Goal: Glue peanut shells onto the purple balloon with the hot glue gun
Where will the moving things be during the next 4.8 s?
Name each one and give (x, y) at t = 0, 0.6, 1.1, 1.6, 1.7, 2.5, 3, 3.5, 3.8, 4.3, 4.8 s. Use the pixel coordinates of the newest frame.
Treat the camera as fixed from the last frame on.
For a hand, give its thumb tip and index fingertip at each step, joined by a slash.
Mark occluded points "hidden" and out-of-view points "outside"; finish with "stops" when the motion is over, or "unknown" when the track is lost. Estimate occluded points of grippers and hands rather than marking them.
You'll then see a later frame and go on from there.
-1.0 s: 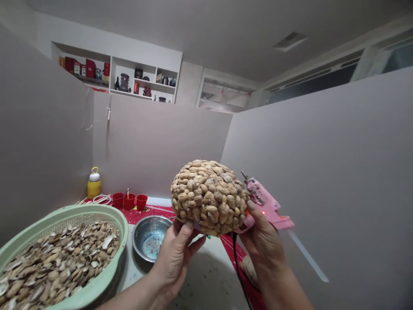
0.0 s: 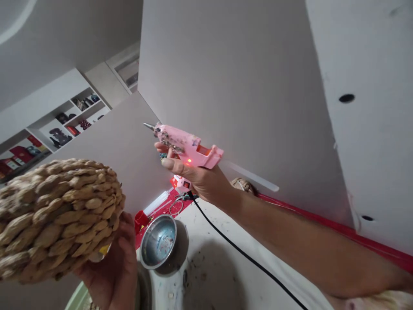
purple balloon covered in peanut shells: (57, 220) (57, 220) (97, 208) (137, 200) (138, 201) (151, 232) (150, 239) stops
pink hot glue gun: (173, 161) (184, 153) (171, 172) (170, 172) (168, 174) (170, 203) (169, 207) (175, 204) (177, 206) stops
left hand: (77, 263)/(112, 211) (69, 261)/(108, 211) (86, 257)/(93, 224) (131, 239)/(137, 222) (133, 238)/(139, 226) (148, 250)/(161, 248) (159, 266)/(163, 262) (164, 289)/(165, 290) (152, 296)/(152, 292) (149, 279)/(147, 274) outside/(130, 302)

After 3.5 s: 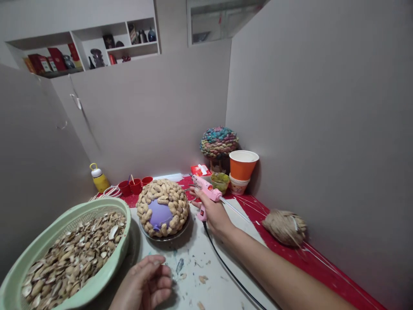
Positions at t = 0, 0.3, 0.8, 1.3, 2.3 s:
left hand: (165, 261)/(162, 261) (143, 255)/(145, 251) (146, 239)/(147, 235) (141, 273)/(128, 253) (161, 236)/(157, 212)
right hand: (192, 188)/(192, 188) (192, 189)/(192, 192) (189, 189)/(189, 196) stops

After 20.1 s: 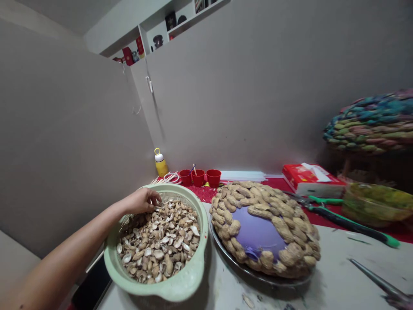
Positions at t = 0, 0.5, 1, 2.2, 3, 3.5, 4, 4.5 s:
peanut shell: hidden hidden (174, 209) hidden outside outside (266, 308) outside
left hand: (155, 210)/(162, 206) (154, 201)/(155, 203) (177, 219)/(175, 217) unknown

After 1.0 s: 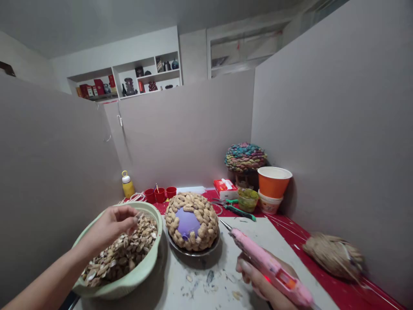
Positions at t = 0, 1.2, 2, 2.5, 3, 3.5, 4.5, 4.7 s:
pink hot glue gun: (268, 265) (255, 283) (263, 264) (249, 292) (243, 306) (242, 308) (241, 304) (242, 299)
peanut shell: (138, 215) outside (212, 292) (194, 268) (191, 266) (194, 268) (195, 273) (196, 271)
left hand: (140, 221)/(139, 222) outside/(235, 305) (213, 300)/(209, 296) (196, 273)/(192, 267) (193, 270)/(191, 266) (195, 273)/(192, 269) (197, 276)/(193, 273) (197, 276)/(194, 272)
right hand: (241, 260)/(236, 239) (235, 297)/(246, 301) (241, 267)/(249, 278) (232, 299)/(254, 305) outside outside (230, 308)/outside (228, 300)/outside

